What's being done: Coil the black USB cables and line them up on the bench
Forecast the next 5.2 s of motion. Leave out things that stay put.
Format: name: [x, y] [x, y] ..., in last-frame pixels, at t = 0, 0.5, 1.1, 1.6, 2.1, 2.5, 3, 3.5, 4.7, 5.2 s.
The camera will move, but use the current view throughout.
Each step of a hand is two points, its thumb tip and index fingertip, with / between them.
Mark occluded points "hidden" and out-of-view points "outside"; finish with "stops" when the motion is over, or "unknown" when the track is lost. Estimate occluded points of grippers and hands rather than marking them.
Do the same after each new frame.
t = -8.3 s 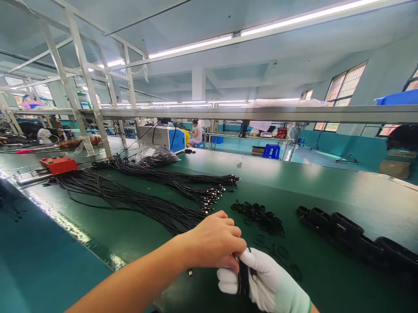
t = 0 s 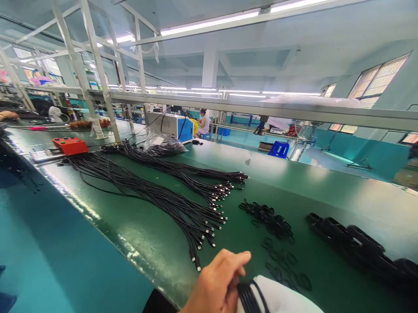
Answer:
black USB cable: [250, 298] [246, 292] [242, 283] [250, 272] [246, 268] [241, 274] [247, 284] [251, 270] hidden [263, 261]

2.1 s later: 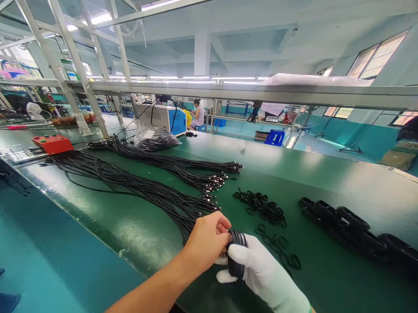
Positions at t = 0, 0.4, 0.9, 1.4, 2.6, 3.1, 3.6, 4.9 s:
black USB cable: [236, 255] [231, 261] [237, 269] [241, 256] hidden [253, 247] [238, 251] [244, 259]
left hand: [225, 238]/[229, 232] [219, 244]/[223, 238] [225, 249]/[232, 241] [224, 216]/[226, 218] unknown
right hand: [227, 247]/[216, 244] [223, 252]/[213, 251] [227, 260]/[219, 267] [239, 241]/[229, 239] unknown

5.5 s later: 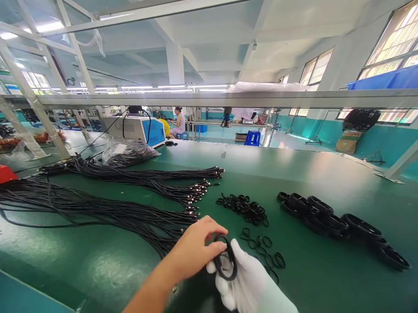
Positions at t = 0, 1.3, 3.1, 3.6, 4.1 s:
black USB cable: hidden hidden hidden [138, 234] [210, 281]
left hand: [217, 243]/[228, 237] [208, 249]/[221, 248] [202, 254]/[205, 252] [142, 229]/[150, 232] [200, 259]/[208, 268]
right hand: [228, 239]/[212, 253] [217, 283]/[210, 248] unknown

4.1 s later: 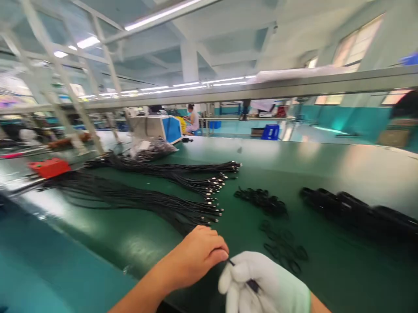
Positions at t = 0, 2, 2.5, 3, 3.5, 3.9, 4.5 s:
black USB cable: [233, 264] [265, 254] [244, 270] [252, 254] [251, 250] [246, 267] [248, 264]
right hand: [235, 273]/[225, 293] [267, 228]/[261, 236] [249, 274]/[232, 274] [263, 233]/[248, 233] [247, 238]/[238, 233] [255, 270]/[242, 259] [238, 252]/[229, 244]

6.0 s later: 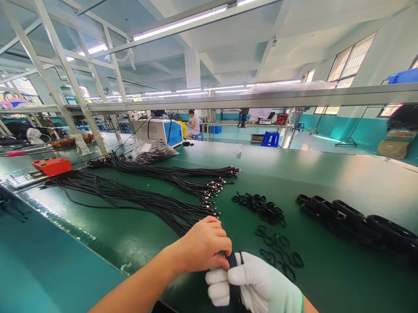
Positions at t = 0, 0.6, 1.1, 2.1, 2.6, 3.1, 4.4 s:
black USB cable: [234, 280] [241, 285] [242, 273] [252, 286] [247, 288] [248, 272] [247, 264]
left hand: [229, 267]/[226, 258] [234, 257]/[232, 255] [231, 269]/[233, 263] [233, 272]/[242, 275] [237, 265]/[257, 264] [235, 252]/[253, 258] [235, 249]/[236, 239]

